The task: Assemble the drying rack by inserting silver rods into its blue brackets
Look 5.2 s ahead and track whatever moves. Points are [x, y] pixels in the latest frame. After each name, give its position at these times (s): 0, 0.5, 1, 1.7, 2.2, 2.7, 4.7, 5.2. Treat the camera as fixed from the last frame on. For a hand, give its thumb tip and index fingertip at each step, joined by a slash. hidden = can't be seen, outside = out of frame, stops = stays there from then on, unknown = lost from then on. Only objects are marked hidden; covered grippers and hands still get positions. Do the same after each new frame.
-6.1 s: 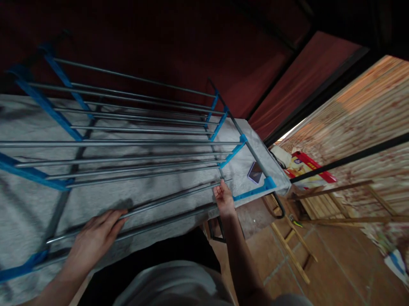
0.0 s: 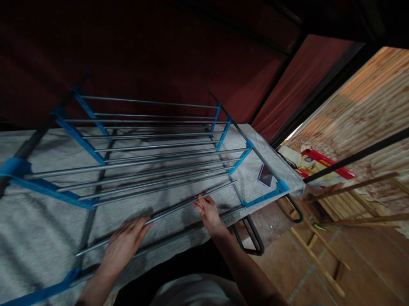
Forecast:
silver metal rod: [179, 207] [187, 203] [187, 200] [165, 197] [187, 207] [180, 205] [170, 217] [174, 216]
left hand: [150, 227]/[150, 222] [147, 231]/[149, 223] [144, 225]/[148, 219] [161, 244]/[174, 236] [159, 222]/[160, 212] [143, 226]/[139, 219] [133, 237]/[135, 234] [135, 238]/[133, 236]
right hand: [200, 197]/[202, 201] [214, 191]/[207, 194] [205, 196]/[202, 191] [170, 205]/[164, 195] [175, 216]/[170, 213] [226, 193]/[231, 182] unknown

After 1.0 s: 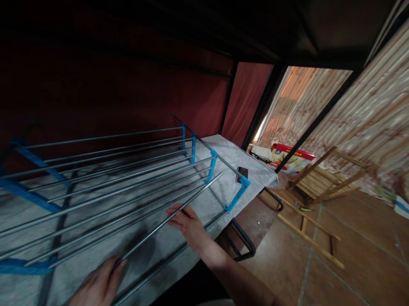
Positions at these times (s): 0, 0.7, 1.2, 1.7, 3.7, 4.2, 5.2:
silver metal rod: [163, 224] [133, 228] [167, 232] [160, 232] [150, 249] [156, 248] [160, 242]
left hand: [119, 269]/[123, 261] [137, 281]/[145, 265] [136, 259]/[137, 248] [117, 271]/[114, 265] [106, 289]/[109, 285] [109, 289]/[107, 288] [113, 288]/[108, 284]
right hand: [177, 213]/[176, 209] [140, 233]/[133, 226] [155, 245]/[149, 244] [207, 205]/[210, 192] unknown

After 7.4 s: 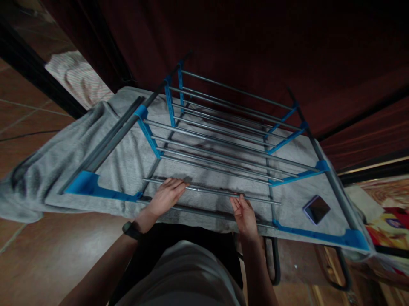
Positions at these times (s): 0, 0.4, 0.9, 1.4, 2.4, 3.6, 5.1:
silver metal rod: [211, 191] [210, 191] [209, 192] [207, 192] [213, 190] [235, 182] [208, 188]
left hand: [185, 191]/[188, 187] [193, 193]/[196, 190] [194, 193]/[197, 190] [192, 195]/[195, 188] [190, 196]/[193, 187] [211, 187]/[214, 178] [198, 191]/[203, 183]
right hand: [241, 196]/[242, 199] [240, 197]/[241, 201] [239, 197]/[240, 199] [243, 197]/[244, 196] [267, 198]/[265, 199] [261, 185]/[256, 176] [227, 191]/[221, 184]

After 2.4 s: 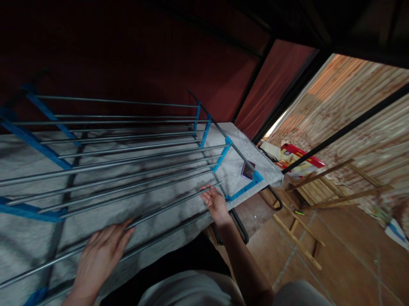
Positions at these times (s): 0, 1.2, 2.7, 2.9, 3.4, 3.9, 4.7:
silver metal rod: [157, 212] [166, 192] [150, 214] [159, 207] [173, 209] [174, 210] [168, 211]
left hand: [129, 238]/[132, 225] [147, 212]/[147, 201] [137, 226]/[141, 213] [135, 226]/[132, 220] [127, 237]/[134, 228] [135, 236]/[137, 229] [146, 229]/[142, 225]
right hand: [210, 186]/[210, 188] [182, 183]/[178, 177] [172, 203]/[163, 200] [190, 194]/[183, 190] [216, 193]/[216, 190] [227, 185]/[221, 185] [220, 184]/[217, 185]

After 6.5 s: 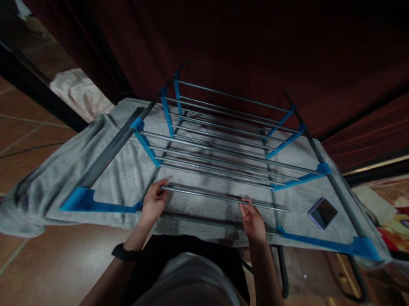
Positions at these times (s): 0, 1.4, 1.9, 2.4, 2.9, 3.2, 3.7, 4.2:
silver metal rod: [217, 197] [213, 197] [207, 195] [212, 189] [196, 158] [243, 157] [228, 192] [210, 194]
left hand: [169, 191]/[167, 183] [160, 183]/[160, 185] [188, 188]/[185, 190] [210, 190]/[207, 182] [228, 185]/[229, 166] [235, 184]/[241, 160] [226, 197]/[236, 188] [213, 199]/[224, 194]
right hand: [249, 204]/[250, 203] [258, 204]/[257, 204] [249, 203]/[249, 202] [259, 205]/[260, 204] [239, 196]/[237, 195] [236, 203]/[235, 203] [247, 203]/[246, 201] [253, 205]/[254, 203]

